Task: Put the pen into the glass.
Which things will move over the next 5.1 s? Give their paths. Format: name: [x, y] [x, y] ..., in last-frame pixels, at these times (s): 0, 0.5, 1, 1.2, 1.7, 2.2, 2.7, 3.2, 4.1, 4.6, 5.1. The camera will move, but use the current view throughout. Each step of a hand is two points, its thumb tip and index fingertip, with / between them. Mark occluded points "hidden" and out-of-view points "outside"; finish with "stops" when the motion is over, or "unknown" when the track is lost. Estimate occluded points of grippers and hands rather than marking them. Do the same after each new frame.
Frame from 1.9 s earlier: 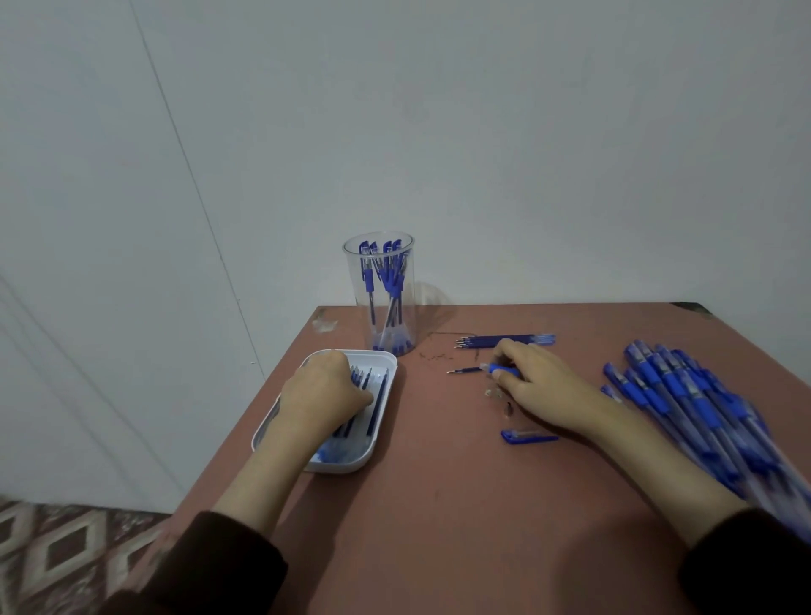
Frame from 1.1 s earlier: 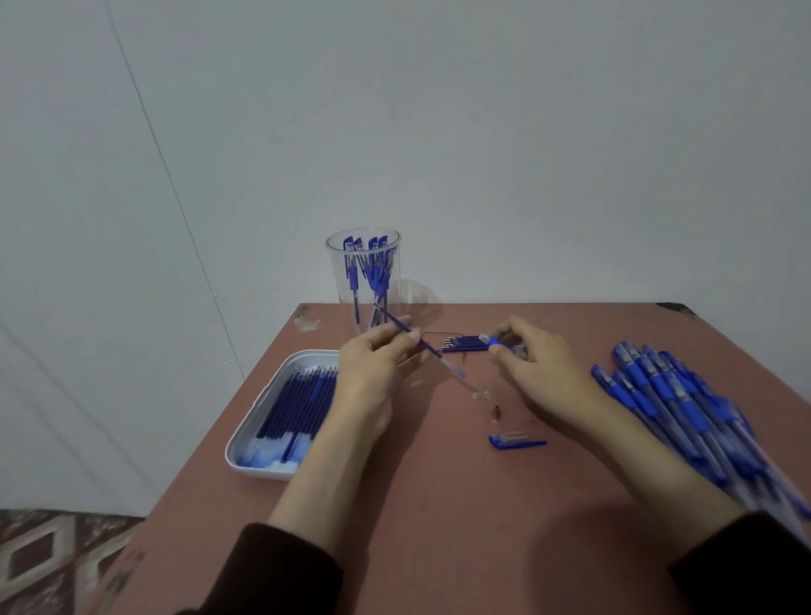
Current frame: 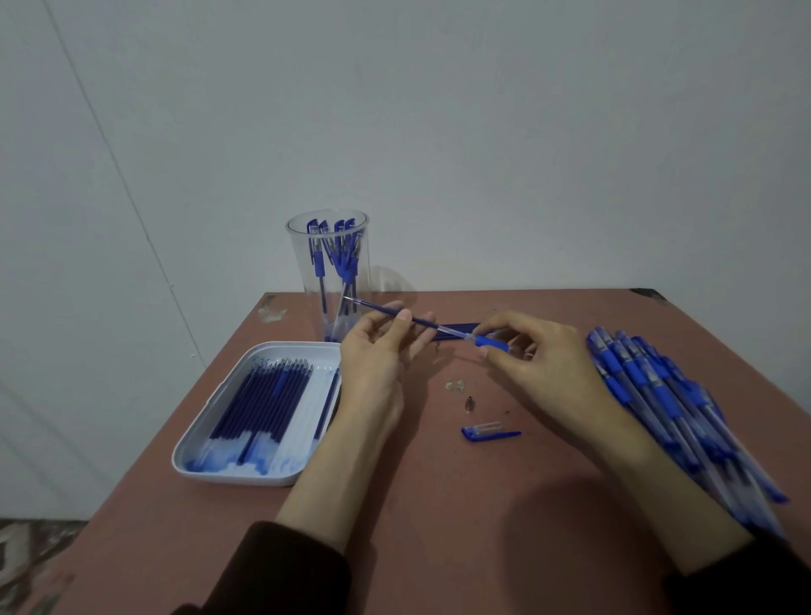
blue gel pen: [512, 350] [528, 344] [511, 347] [513, 349] [513, 349] [498, 365] [500, 360] [503, 379] [529, 340] [513, 355] [507, 346]
clear and blue pen cap: [488, 432] [488, 432] [488, 432] [488, 432] [488, 432] [488, 432] [488, 432] [488, 432] [443, 347] [452, 356] [452, 329]
small metal pen tip: [469, 403] [475, 396] [439, 323] [453, 329] [455, 332] [458, 320] [460, 307] [457, 318] [474, 338] hidden hidden
left hand: [411, 312]/[410, 303] [486, 394]/[487, 382] [436, 324]/[441, 312] [448, 330]/[448, 315] [452, 326]/[444, 305] [462, 316]/[450, 291] [462, 301]/[464, 301] [466, 322]/[481, 321] [452, 354]/[454, 340] [465, 363]/[470, 348] [462, 343]/[459, 312]
right hand: [476, 349]/[471, 338] [515, 303]/[503, 298] [480, 342]/[471, 332] [476, 344]/[467, 334] [475, 344]/[467, 326] [468, 333]/[453, 337] [474, 325]/[458, 331] [474, 339]/[446, 349] [506, 345]/[489, 336] [486, 355]/[470, 345] [479, 342]/[464, 329]

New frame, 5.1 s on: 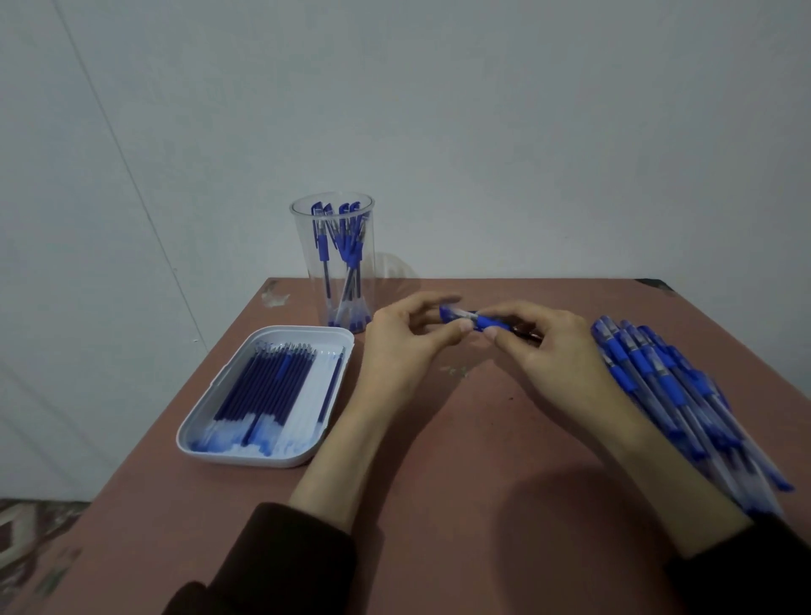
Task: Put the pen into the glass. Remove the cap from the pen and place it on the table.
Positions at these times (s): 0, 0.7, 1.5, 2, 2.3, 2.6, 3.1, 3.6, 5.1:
blue gel pen: [513, 332] [309, 127] hidden hidden hidden hidden hidden hidden hidden
blue gel pen: hidden hidden hidden [619, 405] [543, 339] [525, 356] [562, 362] [515, 356] [519, 348]
clear and blue pen cap: [457, 314] [275, 70] hidden hidden hidden hidden hidden hidden hidden
clear and blue pen cap: hidden hidden hidden hidden [505, 314] [479, 340] [465, 351] [482, 399] [482, 399]
small metal pen tip: hidden hidden hidden hidden hidden hidden [498, 337] [473, 298] [431, 318]
left hand: [467, 328]/[465, 297] [286, 79]/[281, 62] [367, 181]/[371, 177] [462, 343]/[474, 329] [433, 326]/[443, 315] [461, 335]/[471, 317] [461, 341]/[461, 336] [478, 322]/[489, 312] [438, 325]/[432, 308]
right hand: [485, 327]/[470, 314] [473, 337]/[468, 315] [555, 321]/[549, 315] [566, 359]/[599, 368] [498, 318]/[503, 320] [476, 343]/[464, 328] [498, 355]/[496, 326] [486, 316]/[468, 329] [480, 336]/[484, 339]

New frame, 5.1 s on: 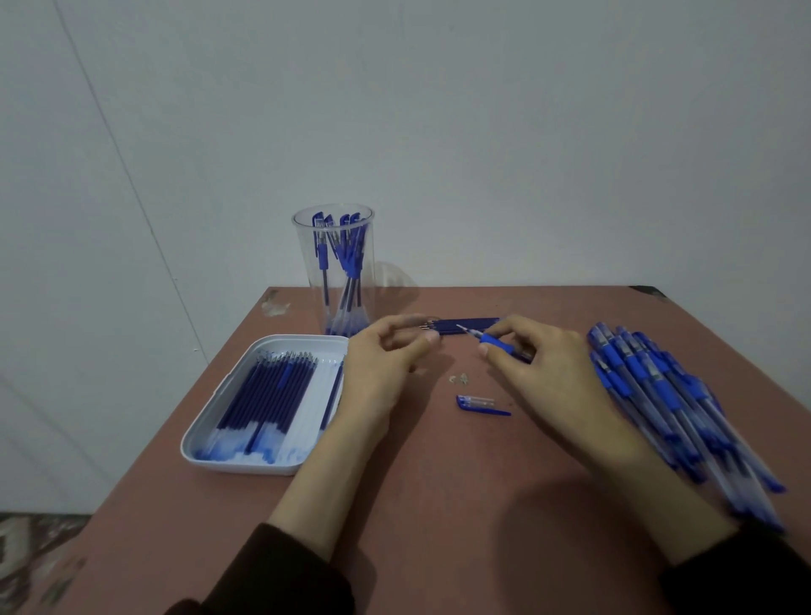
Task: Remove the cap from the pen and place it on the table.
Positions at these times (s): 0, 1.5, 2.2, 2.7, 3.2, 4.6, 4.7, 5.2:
blue gel pen: [517, 355] [584, 337] [554, 347] [504, 368] [502, 367] [527, 353] stops
blue ink refill: hidden [442, 339] [467, 332] [458, 334] [458, 334] hidden hidden hidden
blue ink refill: [332, 396] [332, 396] [332, 396] [331, 395] [331, 395] [412, 322] [411, 322] [429, 327]
small metal pen tip: [431, 326] [452, 383] stops
left hand: [437, 333]/[432, 317] [414, 332]/[419, 321] [442, 325]/[439, 322] [341, 339]/[348, 339] [332, 372]/[314, 399] [403, 313]/[403, 307] [404, 313]/[404, 307] [421, 315]/[423, 310]
right hand: [478, 344]/[482, 347] [553, 334]/[541, 326] [518, 333]/[512, 329] [472, 360]/[465, 355] [474, 363]/[468, 359] [492, 347]/[481, 336] stops

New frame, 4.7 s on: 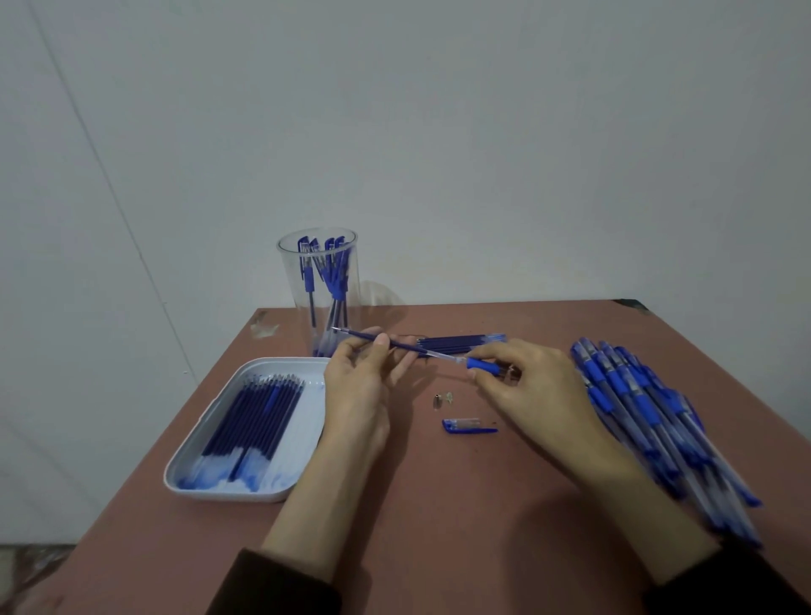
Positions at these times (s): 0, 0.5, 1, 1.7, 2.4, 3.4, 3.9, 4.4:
blue gel pen: [507, 373] [506, 375] [508, 375] [503, 376] [510, 366] [491, 358] [489, 356] [494, 397]
blue ink refill: [394, 344] [412, 348] [402, 342] [417, 349] hidden hidden hidden hidden
small metal pen tip: [437, 402] [437, 402] [437, 402] [437, 402] [432, 348] [445, 330] [449, 340] [453, 342]
left hand: [387, 334]/[387, 329] [404, 337]/[405, 331] [390, 333]/[391, 328] [410, 339]/[410, 334] [435, 356]/[438, 344] [453, 341]/[451, 337] [452, 334]/[461, 333] [456, 347]/[475, 346]
right hand: [473, 369]/[463, 356] [473, 371]/[463, 357] [477, 369]/[464, 356] [464, 371]/[458, 359] [476, 354]/[468, 341] [461, 346]/[456, 349] [458, 349]/[456, 350] [465, 359]/[445, 372]

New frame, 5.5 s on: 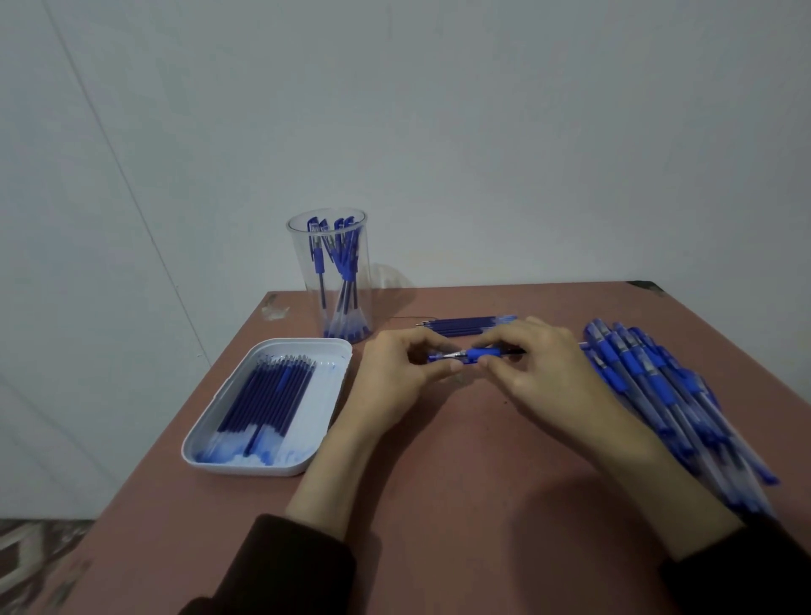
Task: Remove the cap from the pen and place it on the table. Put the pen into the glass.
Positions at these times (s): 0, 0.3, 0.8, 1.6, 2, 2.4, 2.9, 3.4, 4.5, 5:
blue gel pen: [513, 351] [509, 353] [455, 332] [327, 270] hidden hidden hidden hidden hidden hidden
blue gel pen: hidden hidden hidden hidden hidden hidden [703, 401] [539, 352] [532, 376] [539, 372]
clear and blue pen cap: [445, 356] [445, 356] [410, 294] hidden hidden hidden hidden hidden hidden hidden
clear and blue pen cap: hidden hidden hidden hidden hidden hidden hidden [481, 337] [466, 368] [448, 359]
left hand: [464, 365]/[464, 352] [465, 364]/[463, 349] [423, 305]/[419, 284] [321, 219]/[327, 211] [370, 207]/[379, 204] [470, 356]/[474, 351] [455, 351]/[462, 343] [435, 343]/[447, 331] [461, 364]/[462, 347] [462, 361]/[461, 344]
right hand: [482, 356]/[467, 345] [480, 353]/[464, 344] [461, 349]/[445, 329] [456, 359]/[444, 348] [483, 342]/[471, 334] [606, 338]/[606, 338] [677, 360]/[699, 371] [491, 341]/[483, 335] [465, 362]/[467, 373] [466, 363]/[463, 352]

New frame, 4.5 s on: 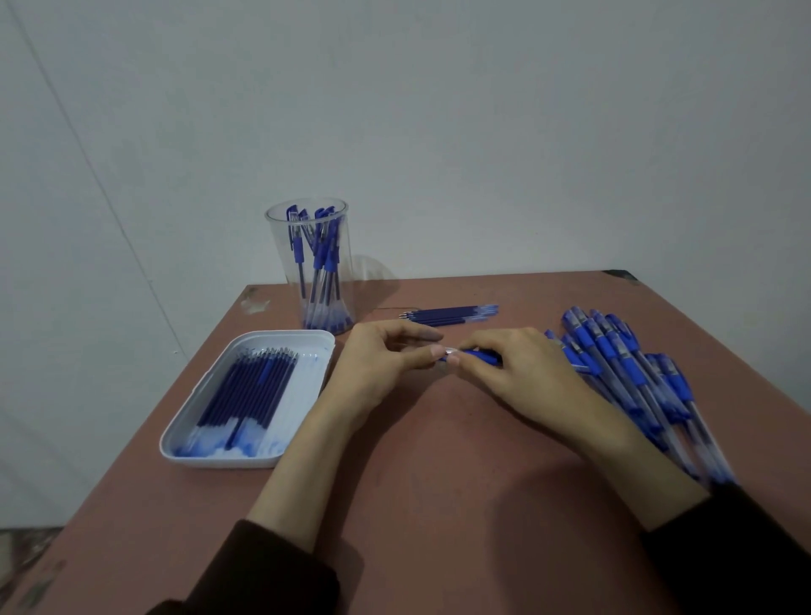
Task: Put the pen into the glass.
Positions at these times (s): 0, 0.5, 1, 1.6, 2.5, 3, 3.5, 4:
blue gel pen: [513, 361] [519, 356] [507, 333] [474, 350] [491, 343] [502, 339] [524, 332] [524, 335]
clear and blue pen cap: [449, 355] [430, 346] [471, 409] stops
small metal pen tip: hidden [458, 346] [453, 305] [446, 313] [434, 325] [421, 334] [431, 364] [441, 375]
left hand: [444, 352]/[444, 335] [445, 348]/[444, 331] [474, 388]/[473, 375] [435, 303]/[435, 311] [438, 309]/[431, 331] [419, 306]/[417, 348] [453, 364]/[435, 366] [448, 379]/[452, 366]
right hand: [447, 349]/[450, 361] [448, 350]/[446, 340] [475, 324]/[465, 310] [438, 335]/[424, 326] [451, 341]/[442, 322] [465, 342]/[458, 330] [497, 325]/[485, 309] [493, 325]/[482, 308]

